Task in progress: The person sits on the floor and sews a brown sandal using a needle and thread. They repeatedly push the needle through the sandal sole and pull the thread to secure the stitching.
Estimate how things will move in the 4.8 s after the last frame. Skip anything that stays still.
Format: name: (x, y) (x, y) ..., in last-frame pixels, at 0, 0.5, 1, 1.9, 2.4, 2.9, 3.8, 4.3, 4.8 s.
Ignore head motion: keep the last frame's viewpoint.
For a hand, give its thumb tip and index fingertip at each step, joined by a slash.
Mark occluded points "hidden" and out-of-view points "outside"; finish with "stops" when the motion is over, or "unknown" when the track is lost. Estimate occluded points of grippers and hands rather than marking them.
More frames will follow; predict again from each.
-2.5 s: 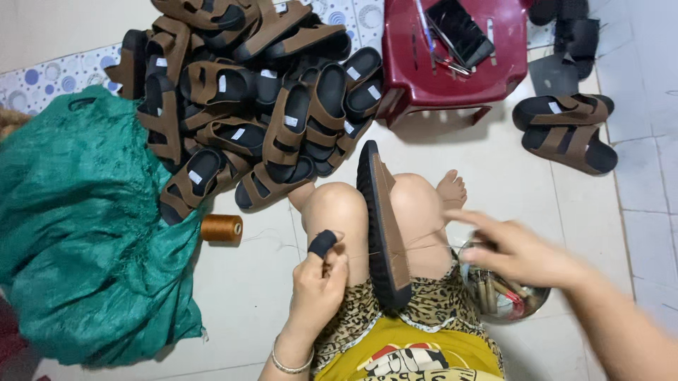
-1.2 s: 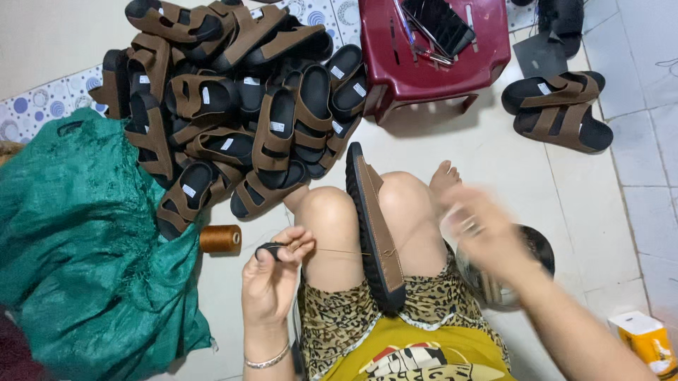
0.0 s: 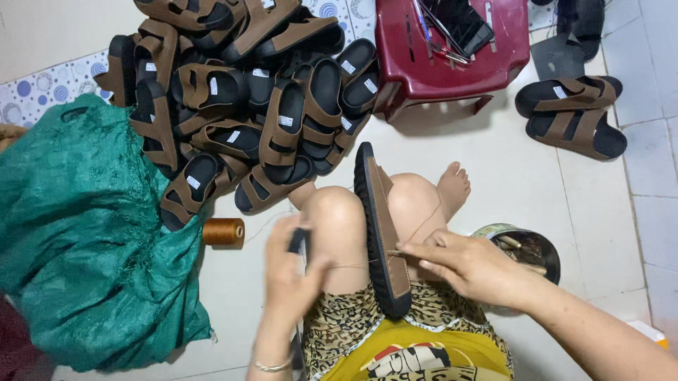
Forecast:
sewing awl needle: (407, 253) (404, 255) (396, 250) (412, 250) (448, 255) (414, 250) (428, 263) (414, 255) (402, 247)
brown sewing thread: (350, 265) (422, 222) (422, 222) (323, 272) (341, 254) (400, 250) (342, 252) (338, 264) (427, 221)
left hand: (328, 258)/(306, 226) (391, 286)/(370, 228) (394, 282)/(359, 261) (378, 270)/(367, 273) (297, 254)/(281, 226) (371, 272)/(372, 253) (253, 230)/(269, 238) (263, 241)/(276, 253) (374, 268)/(351, 220)
right hand: (429, 267)/(401, 245) (429, 265)/(398, 251) (402, 259)/(399, 243) (433, 254)/(411, 235) (429, 271)/(431, 279) (430, 246)/(412, 231) (420, 266)/(424, 273) (417, 203)/(423, 231) (426, 262)/(398, 243)

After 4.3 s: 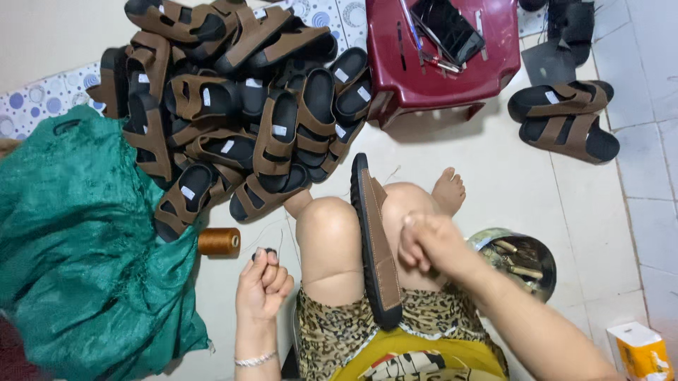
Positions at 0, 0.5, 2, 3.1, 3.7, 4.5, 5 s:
brown sandal with black sole: (376, 241) (376, 241) (386, 242) (383, 237) (395, 259) (387, 263) (387, 263)
sewing awl needle: (410, 265) (398, 257) (397, 259) (426, 248) (447, 276) (448, 268) (522, 214)
brown sewing thread: (334, 275) (421, 231) (434, 229) (315, 286) (416, 284) (414, 275) (439, 255)
left hand: (259, 252)/(272, 264) (369, 279)/(346, 231) (371, 270)/(369, 263) (422, 284)/(374, 234) (425, 329)/(383, 267) (365, 309)/(365, 290) (317, 281)/(321, 274)
right hand: (411, 214)/(417, 242) (421, 273)/(393, 253) (405, 270)/(395, 247) (447, 249)/(421, 231) (429, 277)/(430, 270) (440, 263)/(435, 256) (505, 220)/(500, 214)

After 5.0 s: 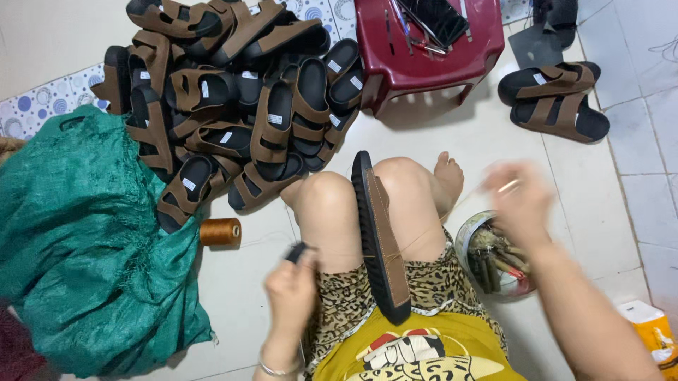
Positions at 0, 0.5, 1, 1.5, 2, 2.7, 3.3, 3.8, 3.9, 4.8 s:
sewing awl needle: (507, 186) (418, 274) (409, 264) (400, 255) (399, 253) (390, 250) (404, 253) (446, 257) (422, 277) (415, 254)
brown sewing thread: (429, 229) (337, 242) (329, 249) (421, 218) (421, 218) (421, 218) (378, 258) (343, 252) (342, 252) (340, 237)
left hand: (312, 258)/(317, 252) (258, 210)/(280, 206) (265, 206)/(277, 222) (382, 281)/(363, 224) (388, 282)/(368, 227) (382, 273)/(359, 242) (365, 263)/(366, 250) (312, 247)/(296, 224) (312, 252)/(305, 234) (247, 216)/(273, 224)
right hand: (491, 194)/(487, 188) (413, 278)/(422, 282) (413, 214)/(415, 232) (421, 267)/(397, 251) (424, 266)/(396, 252) (395, 256)/(385, 232) (434, 258)/(407, 234) (419, 268)/(428, 280) (425, 284)/(426, 287) (408, 257)/(400, 244)

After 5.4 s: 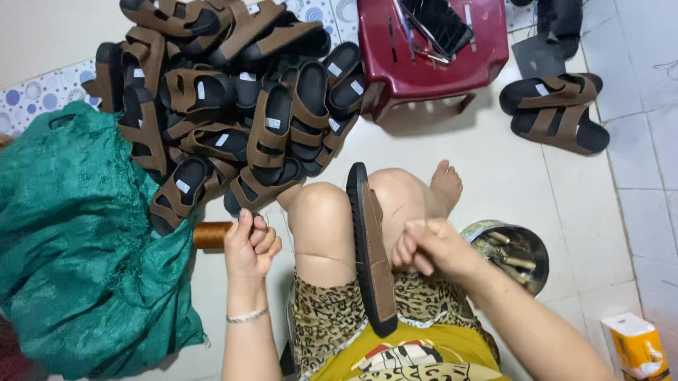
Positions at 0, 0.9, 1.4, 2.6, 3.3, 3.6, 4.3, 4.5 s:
sewing awl needle: (406, 264) (396, 260) (380, 255) (435, 251) (393, 255) (577, 155) hidden hidden
brown sewing thread: (324, 257) (421, 237) (421, 237) (349, 252) (365, 255) (408, 259) (330, 248) (329, 254)
left hand: (243, 212)/(262, 226) (381, 284)/(362, 229) (385, 277)/(362, 228) (330, 253)/(317, 261) (346, 261)/(351, 257) (361, 298)/(348, 313) (259, 206)/(274, 203) (261, 217)/(273, 217)
right hand: (412, 216)/(412, 244) (415, 272)/(391, 256) (383, 261)/(388, 248) (410, 259)/(413, 268) (397, 248)/(400, 234) (550, 149)/(547, 138) (400, 237)/(396, 269) (399, 211)/(406, 245)

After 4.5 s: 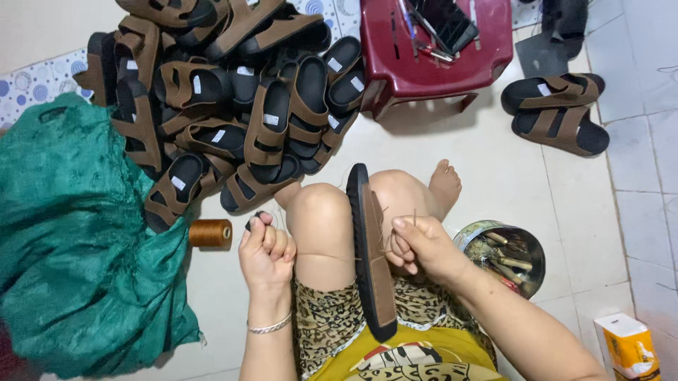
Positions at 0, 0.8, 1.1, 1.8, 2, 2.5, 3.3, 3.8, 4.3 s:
sewing awl needle: hidden (395, 257) (395, 256) (380, 251) (387, 254) (454, 248) (395, 269) (407, 270) (421, 272)
brown sewing thread: (326, 256) (402, 241) (402, 241) (402, 241) (362, 261) (391, 253) (332, 258) (410, 250) (328, 244)
left hand: (258, 217)/(270, 217) (377, 286)/(359, 229) (380, 285)/(362, 232) (378, 273)/(358, 244) (355, 284)/(363, 270) (348, 256)/(341, 261) (366, 294)/(370, 291) (340, 283)/(357, 281) (263, 196)/(274, 190)
right hand: (400, 215)/(406, 249) (415, 273)/(391, 256) (417, 275)/(390, 255) (390, 258)/(384, 237) (397, 264)/(391, 240) (462, 257)/(440, 231) (381, 269)/(374, 263) (446, 226)/(438, 199) (394, 268)/(382, 282)

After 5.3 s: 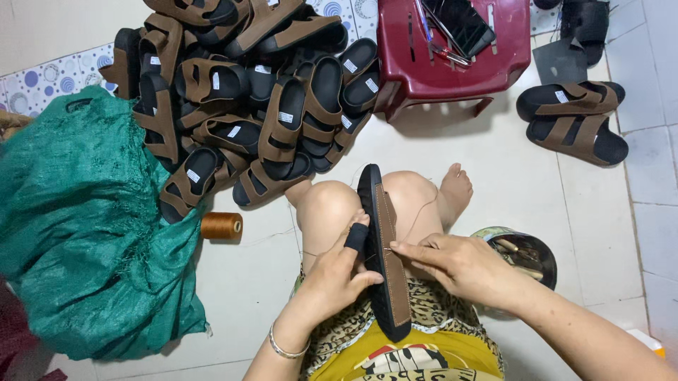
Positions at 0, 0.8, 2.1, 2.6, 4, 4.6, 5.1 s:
sewing awl needle: (398, 249) (385, 244) (434, 246) (421, 264) hidden (400, 245) (398, 241)
brown sewing thread: (420, 215) (420, 215) (337, 246) (342, 248) (335, 241) (423, 208) (423, 208)
left hand: (380, 278)/(365, 218) (388, 271)/(368, 226) (419, 296)/(413, 307) (406, 313)/(387, 313) (263, 203)/(273, 199) (380, 268)/(365, 214) (383, 264)/(370, 214)
right hand: (420, 268)/(393, 247) (392, 252)/(387, 229) (413, 254)/(409, 248) (399, 270)/(381, 266) (414, 206)/(413, 236) (429, 258)/(397, 238) (422, 259)/(395, 239)

